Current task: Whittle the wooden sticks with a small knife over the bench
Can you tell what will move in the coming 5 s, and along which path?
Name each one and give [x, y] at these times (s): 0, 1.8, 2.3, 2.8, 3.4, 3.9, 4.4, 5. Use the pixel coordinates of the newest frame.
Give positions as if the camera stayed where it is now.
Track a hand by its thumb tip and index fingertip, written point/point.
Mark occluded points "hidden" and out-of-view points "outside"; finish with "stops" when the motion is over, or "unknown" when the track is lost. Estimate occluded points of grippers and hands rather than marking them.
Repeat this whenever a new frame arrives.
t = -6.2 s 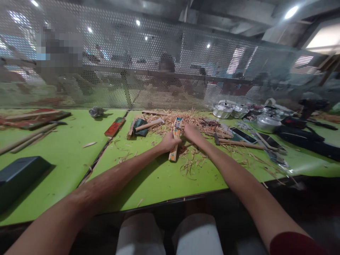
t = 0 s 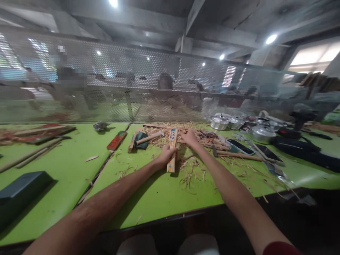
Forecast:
thin dark wooden stick: hidden [193, 132] [189, 132] [184, 131] [185, 127] [186, 128] [185, 141] [185, 142]
right hand: [182, 134]/[182, 139] [185, 132]/[188, 135] unknown

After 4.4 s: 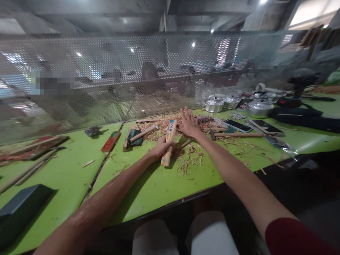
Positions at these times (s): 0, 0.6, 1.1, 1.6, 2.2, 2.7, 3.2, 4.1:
wooden hand plane with blue label: [169, 142] [167, 140] [164, 139] stops
thin dark wooden stick: [180, 130] [181, 131] [178, 131] [174, 123] [172, 124] [172, 128] [171, 132] [172, 127]
left hand: [176, 143]/[172, 142] [174, 140]/[170, 141] [168, 133]/[167, 138] [167, 132]/[167, 137] [173, 137]/[168, 136] stops
right hand: [177, 125]/[181, 110] [178, 122]/[183, 112] [181, 133]/[180, 132] [178, 126]/[178, 125] [173, 127]/[172, 127] [172, 130]/[169, 129] [172, 133]/[173, 135] [175, 128]/[172, 128]

